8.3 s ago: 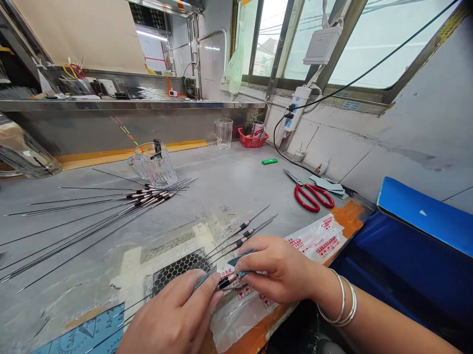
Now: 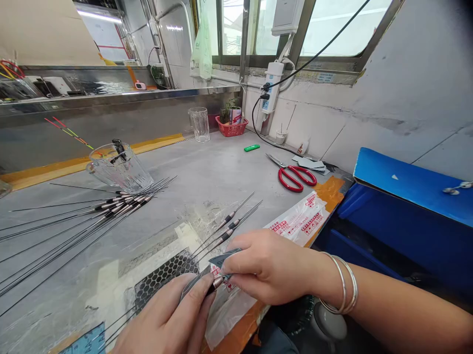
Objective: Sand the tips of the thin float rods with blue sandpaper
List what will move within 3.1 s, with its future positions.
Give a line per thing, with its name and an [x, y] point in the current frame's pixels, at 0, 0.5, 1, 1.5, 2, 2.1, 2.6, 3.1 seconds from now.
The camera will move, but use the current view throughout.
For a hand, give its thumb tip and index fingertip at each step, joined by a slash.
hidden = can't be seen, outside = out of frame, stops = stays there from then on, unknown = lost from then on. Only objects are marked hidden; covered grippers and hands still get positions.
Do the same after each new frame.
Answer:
small folded blue sandpaper: [223, 262] [223, 261] [223, 261] [227, 259] [223, 260] [223, 260] [223, 261] [256, 286]
right hand: [235, 275]/[236, 280] [235, 275]/[228, 279] [234, 276]/[230, 278] [237, 272]/[234, 275] [232, 277]/[230, 280] [233, 277]/[230, 280] [236, 275]/[232, 280] [268, 297]/[250, 296]

